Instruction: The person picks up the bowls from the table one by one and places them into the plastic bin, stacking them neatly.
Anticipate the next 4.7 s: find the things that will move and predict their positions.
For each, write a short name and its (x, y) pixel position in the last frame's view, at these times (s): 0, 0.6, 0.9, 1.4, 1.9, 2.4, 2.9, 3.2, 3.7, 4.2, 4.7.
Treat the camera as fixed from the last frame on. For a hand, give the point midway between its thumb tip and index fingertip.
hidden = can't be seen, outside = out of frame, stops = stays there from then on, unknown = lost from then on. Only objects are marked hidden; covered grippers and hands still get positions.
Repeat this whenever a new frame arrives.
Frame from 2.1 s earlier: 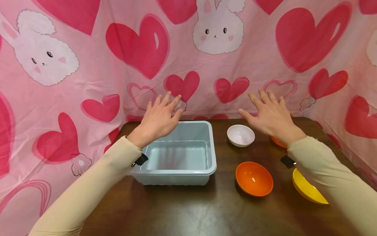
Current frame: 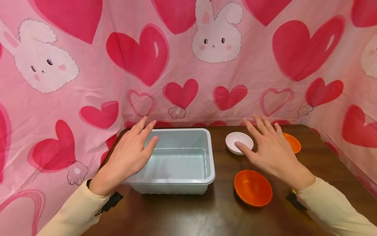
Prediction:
left hand: (155, 131) (143, 135) (136, 140) (130, 148) (129, 153) (128, 153) stops
right hand: (241, 133) (241, 141) (240, 147) (242, 155) (245, 165) (249, 177) (251, 185) (251, 187) (251, 189) stops

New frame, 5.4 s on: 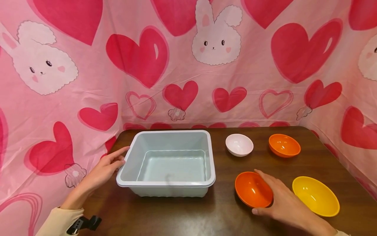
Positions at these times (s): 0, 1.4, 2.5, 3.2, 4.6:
orange plastic bowl: (254, 190) (254, 189) (255, 181) (254, 174) (235, 151)
right hand: (253, 191) (256, 188) (258, 179) (256, 172) (237, 148)

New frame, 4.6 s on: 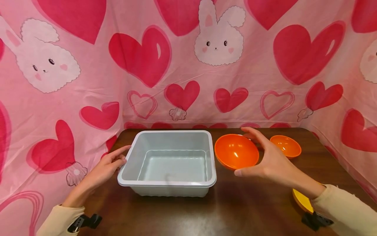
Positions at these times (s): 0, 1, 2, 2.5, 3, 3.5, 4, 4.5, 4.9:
orange plastic bowl: (237, 152) (211, 141) (193, 135) (187, 134) (177, 136) (167, 139) (159, 143) (155, 144) (151, 145)
right hand: (238, 149) (212, 139) (193, 132) (187, 130) (175, 133) (166, 136) (157, 141) (153, 141) (149, 142)

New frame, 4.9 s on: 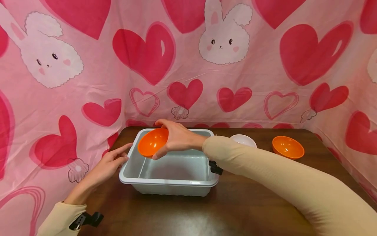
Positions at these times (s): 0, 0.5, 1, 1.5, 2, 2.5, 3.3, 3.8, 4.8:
orange plastic bowl: (154, 143) (151, 143) (152, 143) (152, 147) (152, 150) (153, 153) (154, 155) (155, 157) (156, 159)
right hand: (152, 140) (149, 141) (150, 141) (151, 145) (152, 149) (152, 151) (154, 154) (155, 156) (155, 159)

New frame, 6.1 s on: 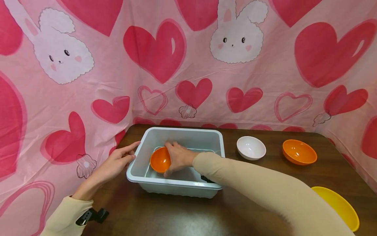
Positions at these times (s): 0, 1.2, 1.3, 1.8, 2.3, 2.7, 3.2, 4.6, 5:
right hand: (163, 161) (164, 160) (165, 160) (165, 160) (172, 155) (182, 154) (194, 162) (231, 181) (238, 185)

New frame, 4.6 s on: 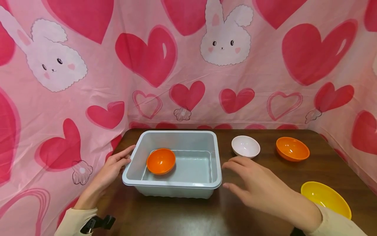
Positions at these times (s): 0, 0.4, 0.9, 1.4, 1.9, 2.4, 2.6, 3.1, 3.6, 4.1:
right hand: (223, 179) (231, 183) (235, 185) (241, 187) (249, 188) (263, 187) (268, 188) (287, 186) (306, 187) (322, 199)

